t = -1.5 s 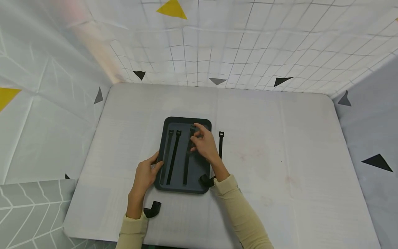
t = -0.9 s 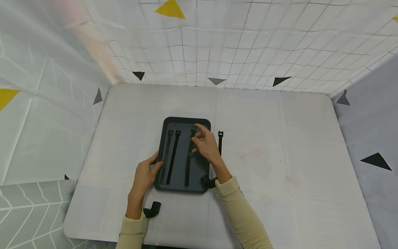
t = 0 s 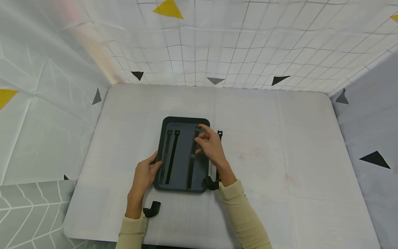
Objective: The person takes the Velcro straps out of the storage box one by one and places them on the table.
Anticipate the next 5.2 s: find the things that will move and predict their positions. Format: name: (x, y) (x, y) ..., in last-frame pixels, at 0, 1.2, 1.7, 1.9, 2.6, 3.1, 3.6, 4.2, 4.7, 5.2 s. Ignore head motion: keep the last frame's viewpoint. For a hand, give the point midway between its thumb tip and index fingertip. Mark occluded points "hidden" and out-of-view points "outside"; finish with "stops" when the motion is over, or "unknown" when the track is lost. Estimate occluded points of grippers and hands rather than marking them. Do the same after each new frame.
gray Velcro strap: (193, 157) (208, 160) (215, 162) (217, 163) (222, 161) (225, 162) (226, 160) stops
right hand: (201, 131) (217, 134) (222, 137) (223, 138) (229, 138) (231, 138) stops

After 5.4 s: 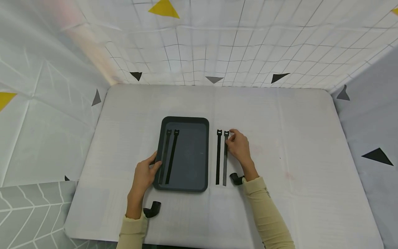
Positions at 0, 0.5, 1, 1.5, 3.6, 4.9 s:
right hand: (232, 135) (232, 136) (232, 136) (234, 132) (218, 132) (205, 131)

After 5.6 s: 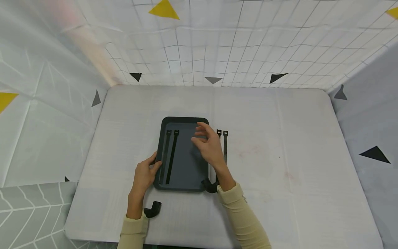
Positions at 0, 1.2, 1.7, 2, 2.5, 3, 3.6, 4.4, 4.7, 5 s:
right hand: (199, 130) (191, 130) (189, 130) (188, 131) (184, 131) (182, 132) stops

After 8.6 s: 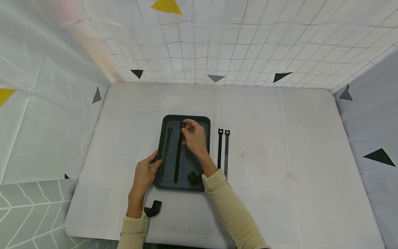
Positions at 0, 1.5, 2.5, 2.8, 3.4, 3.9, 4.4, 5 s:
black Velcro strap: (178, 152) (193, 153) (203, 155) (207, 156) (213, 157) (217, 158) (221, 159) (230, 160)
right hand: (186, 124) (203, 124) (213, 126) (217, 127) (222, 128) (226, 130) (230, 131) (238, 132)

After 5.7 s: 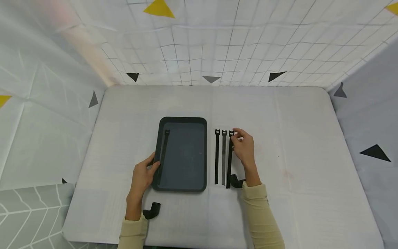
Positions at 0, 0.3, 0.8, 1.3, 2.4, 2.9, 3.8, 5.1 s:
right hand: (237, 132) (238, 132) (237, 132) (237, 132) (240, 133) (233, 133) (218, 135) (198, 136)

